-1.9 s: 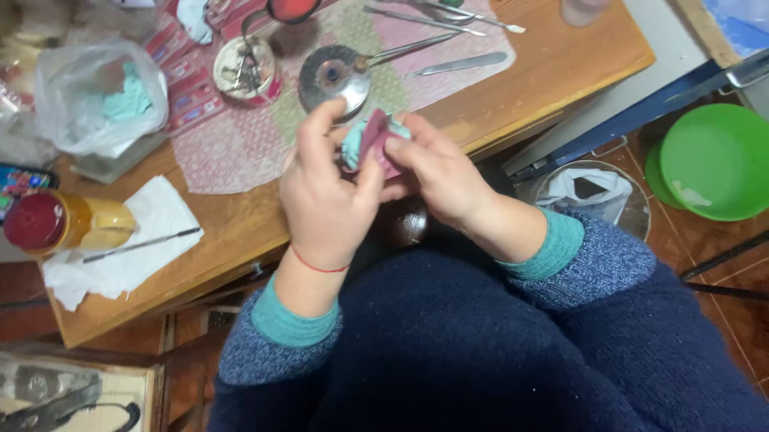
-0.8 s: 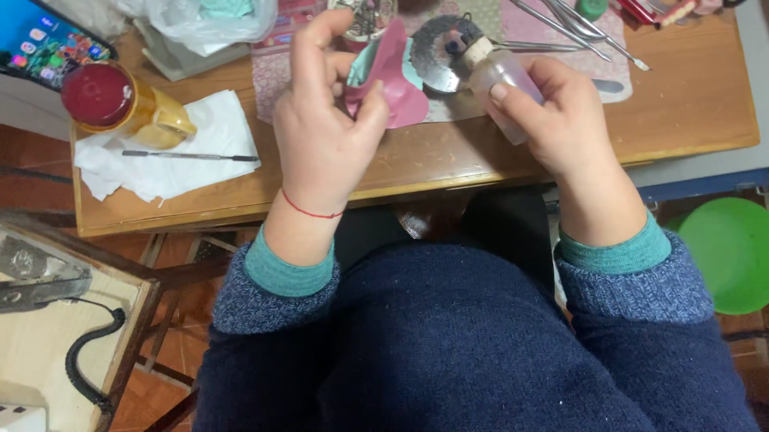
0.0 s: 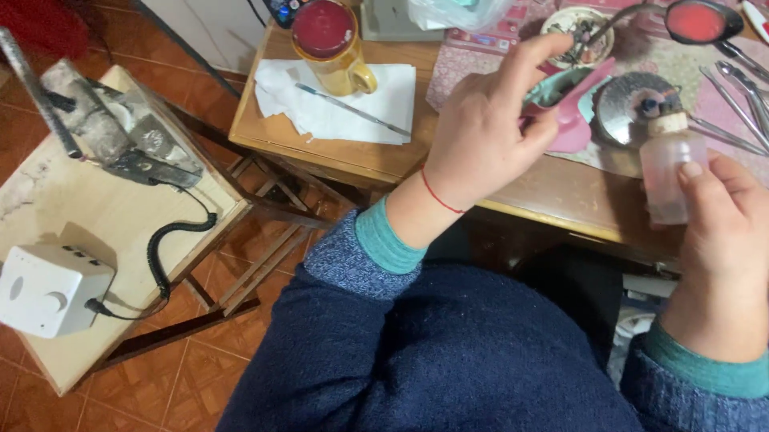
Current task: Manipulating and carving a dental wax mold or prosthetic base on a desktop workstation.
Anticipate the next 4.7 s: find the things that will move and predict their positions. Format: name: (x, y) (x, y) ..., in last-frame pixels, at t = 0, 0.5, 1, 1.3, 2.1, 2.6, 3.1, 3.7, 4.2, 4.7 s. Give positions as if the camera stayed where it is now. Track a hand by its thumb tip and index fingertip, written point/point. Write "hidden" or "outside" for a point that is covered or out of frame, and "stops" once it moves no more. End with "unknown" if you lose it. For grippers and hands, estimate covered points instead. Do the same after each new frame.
teal dental cast with pink wax sheet: (565, 106) (583, 108) (587, 115) (582, 113) (574, 120) (589, 138) (630, 163) (615, 190) (605, 186) (608, 193)
plastic alcohol torch bottle: (673, 170) (622, 183) (610, 185) (623, 183) (666, 200) outside outside stops
left hand: (557, 103)/(556, 49) (561, 115)/(581, 45) (566, 123)/(589, 56) (569, 120)/(585, 55) (556, 121)/(560, 62) (571, 130)/(576, 71) (614, 160)/(631, 90) (589, 229)/(618, 170) (596, 221)/(601, 194) (611, 226)/(597, 197)
right hand: (688, 170)/(669, 158) (593, 215)/(620, 164) (581, 212)/(621, 170) (592, 207)/(628, 168) (628, 222)/(667, 192) outside (627, 212)/(676, 190) (600, 246)/(626, 209) (600, 243)/(635, 201) (601, 249)/(635, 212)

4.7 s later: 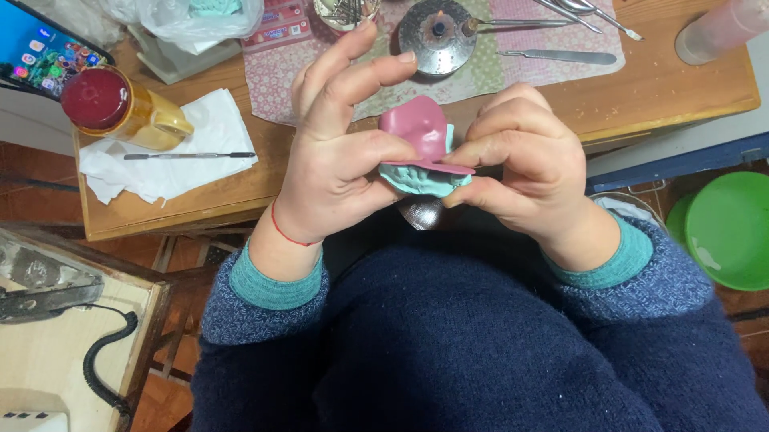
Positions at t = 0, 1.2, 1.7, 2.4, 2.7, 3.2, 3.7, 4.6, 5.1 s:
teal dental cast with pink wax sheet: (421, 149) (422, 172) (413, 166) (400, 163) (409, 162) (431, 165) (434, 165) stops
flat-handled steel scalpel: (561, 55) (561, 55) (561, 55) (553, 103) (549, 126) (547, 148) (518, 169) stops
left hand: (439, 180)/(411, 159) (421, 159)/(421, 61) (420, 166)/(428, 152) (397, 147)/(409, 120) (414, 148)/(426, 126) (420, 150)/(431, 136) (416, 142)/(426, 139) (414, 146)/(418, 145) (411, 144)/(417, 143)
right hand: (442, 204)/(452, 156) (455, 179)/(446, 165) (510, 112)/(519, 94) (606, 72)/(605, 54) (544, 135)/(551, 78) (501, 146)/(504, 144) (465, 159)/(481, 157) stops

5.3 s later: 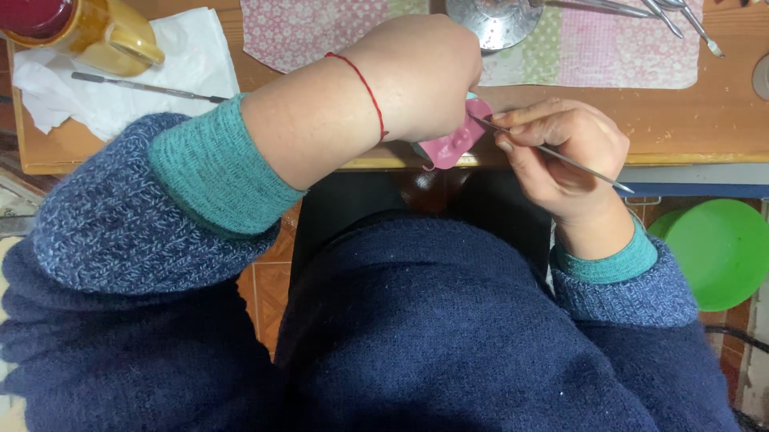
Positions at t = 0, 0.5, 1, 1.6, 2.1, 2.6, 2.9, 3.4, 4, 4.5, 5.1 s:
teal dental cast with pink wax sheet: (459, 131) (445, 123) (420, 106) (416, 67) (421, 62) (428, 50) (431, 46) (432, 58) (425, 75) (403, 104) (430, 104)
plastic alcohol torch bottle: (762, 77) (762, 77) outside (557, 45) (563, 47) (511, 88) (508, 82) (513, 85) outside (765, 66) (765, 66)
flat-handled steel scalpel: (553, 154) (619, 168) outside (614, 66) (621, 69) (564, 114) (559, 115) (561, 124) (756, 115) (673, 124) (541, 139)
left hand: (437, 99)/(439, 101) (437, 97)/(443, 86) (422, 101)/(438, 77) (404, 43)/(420, 28) (418, 41)/(423, 24) (420, 30)/(423, 10) (416, 24)/(426, 4) (423, 36)/(430, 9) (438, 64)/(456, 50) (420, 86)/(450, 68) (422, 74)/(423, 59)
right hand: (499, 128)/(524, 137) (562, 134)/(587, 142) (762, 91)/outside (560, 58)/(607, 46) (575, 60)/(612, 50) (497, 132)/(558, 101) (490, 119)/(556, 105) (498, 112)/(557, 113) (730, 98)/outside (752, 115)/(749, 98) (488, 114)/(496, 100)

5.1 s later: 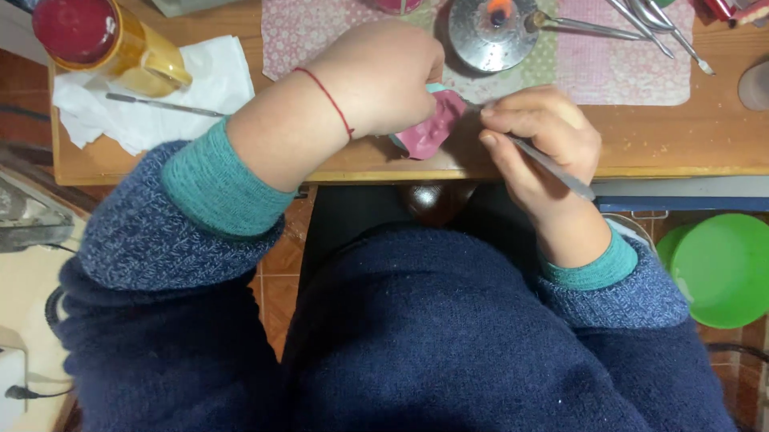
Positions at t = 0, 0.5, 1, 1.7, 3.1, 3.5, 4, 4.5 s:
flat-handled steel scalpel: (535, 154) (526, 153) (525, 150) (538, 152) (523, 182) (509, 181) (512, 182) (515, 182)
left hand: (424, 95)/(426, 81) (418, 96)/(417, 95) (421, 93)/(417, 93) (416, 94)/(430, 83) (429, 119)/(433, 88) (429, 121)/(429, 98) (426, 124)/(428, 106) (417, 121)/(422, 99)
right hand: (485, 131)/(492, 118) (474, 126)/(494, 129) (475, 126)/(493, 128) (485, 128)/(505, 137) (466, 156)/(499, 161) (459, 154)/(490, 162) (464, 156)/(493, 165) (466, 157)/(494, 164)

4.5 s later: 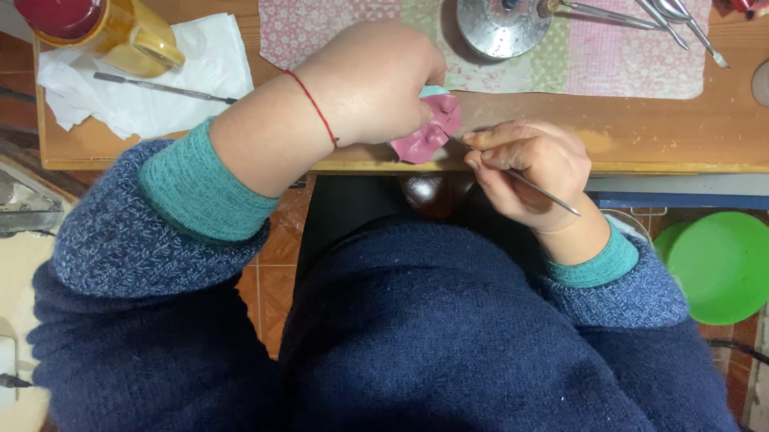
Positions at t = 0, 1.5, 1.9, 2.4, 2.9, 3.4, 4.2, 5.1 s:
teal dental cast with pink wax sheet: (430, 125) (441, 139) (442, 136) (478, 108) (423, 70) (424, 63) (418, 84) (414, 76)
plastic alcohol torch bottle: (762, 84) (762, 84) (762, 84) outside (720, 45) (575, 46) (565, 51) (563, 59)
flat-handled steel scalpel: (519, 176) (574, 151) (586, 154) outside (738, 98) (635, 71) (618, 75) (617, 81)
left hand: (419, 111)/(424, 88) (446, 126)/(464, 104) (445, 123)/(460, 101) (476, 105)/(489, 56) (430, 64)/(429, 23) (421, 56)/(430, 18) (422, 79)/(421, 41) (410, 63)/(406, 25)
right hand: (469, 149)/(498, 158) (541, 132)/(548, 117) (546, 141)/(569, 129) outside (692, 73)/(756, 64) (583, 53)/(620, 40) (565, 67)/(605, 62) (564, 72)/(603, 68)

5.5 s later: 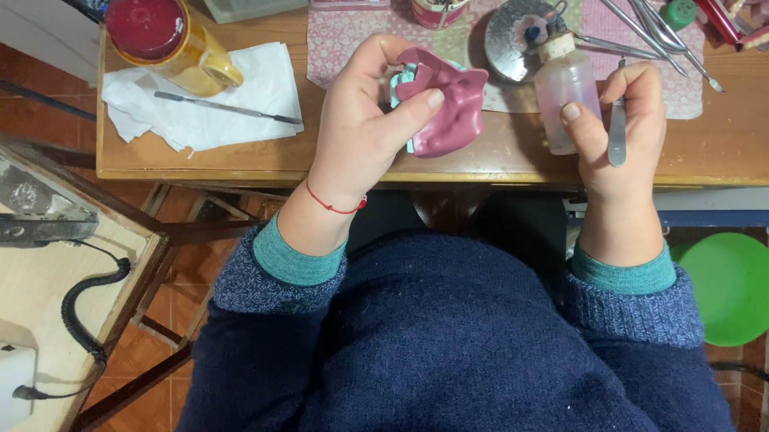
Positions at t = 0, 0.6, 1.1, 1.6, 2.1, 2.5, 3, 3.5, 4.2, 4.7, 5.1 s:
teal dental cast with pink wax sheet: (437, 103) (437, 88) (436, 85) (445, 72) (443, 67) (440, 67) (446, 81) (458, 123) (465, 112) (477, 118) (481, 117)
plastic alcohol torch bottle: (566, 96) (571, 95) (572, 91) (511, 135) (501, 134) (499, 138) (578, 131) outside outside stops
flat-handled steel scalpel: (618, 118) (617, 118) (621, 114) (560, 164) (551, 164) (548, 169) (609, 181) outside (623, 154) (571, 181) (567, 190)
left hand: (435, 97)/(427, 71) (431, 90)/(422, 43) (431, 88)/(417, 47) (438, 90)/(414, 41) (437, 87)/(417, 42) (436, 88)/(413, 43) (451, 90)/(433, 45) (464, 116)/(454, 87) (468, 104)/(448, 88) (476, 110)/(453, 93) (481, 113)/(456, 94)
right hand: (569, 107)/(607, 106) (568, 112)/(610, 104) (572, 106)/(611, 102) (494, 173)/(553, 155) (484, 160)/(543, 156) (484, 159)/(539, 157) (558, 155)/(611, 158) (744, 118)/outside (645, 139)/(604, 127) (521, 156)/(543, 156) (517, 158)/(548, 166)

